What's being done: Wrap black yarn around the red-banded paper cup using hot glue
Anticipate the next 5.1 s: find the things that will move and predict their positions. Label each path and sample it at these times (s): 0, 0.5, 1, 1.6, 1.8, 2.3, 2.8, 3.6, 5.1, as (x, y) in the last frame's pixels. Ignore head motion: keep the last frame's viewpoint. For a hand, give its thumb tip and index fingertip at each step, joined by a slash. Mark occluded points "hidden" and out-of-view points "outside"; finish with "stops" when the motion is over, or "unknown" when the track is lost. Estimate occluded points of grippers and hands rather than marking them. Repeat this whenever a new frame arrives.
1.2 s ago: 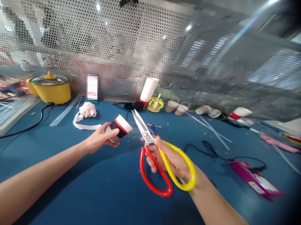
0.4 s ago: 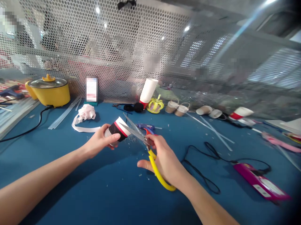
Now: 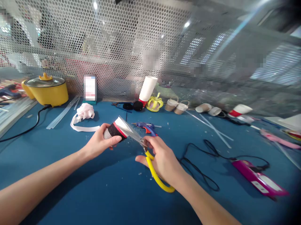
left hand: (123, 136)/(115, 130) (123, 136)/(114, 130) (116, 127)/(119, 134) (121, 134)/(119, 133) (118, 131)/(118, 131) (119, 133)/(120, 136) (115, 128)/(120, 134) (118, 132)/(120, 133) (119, 136)/(122, 138)

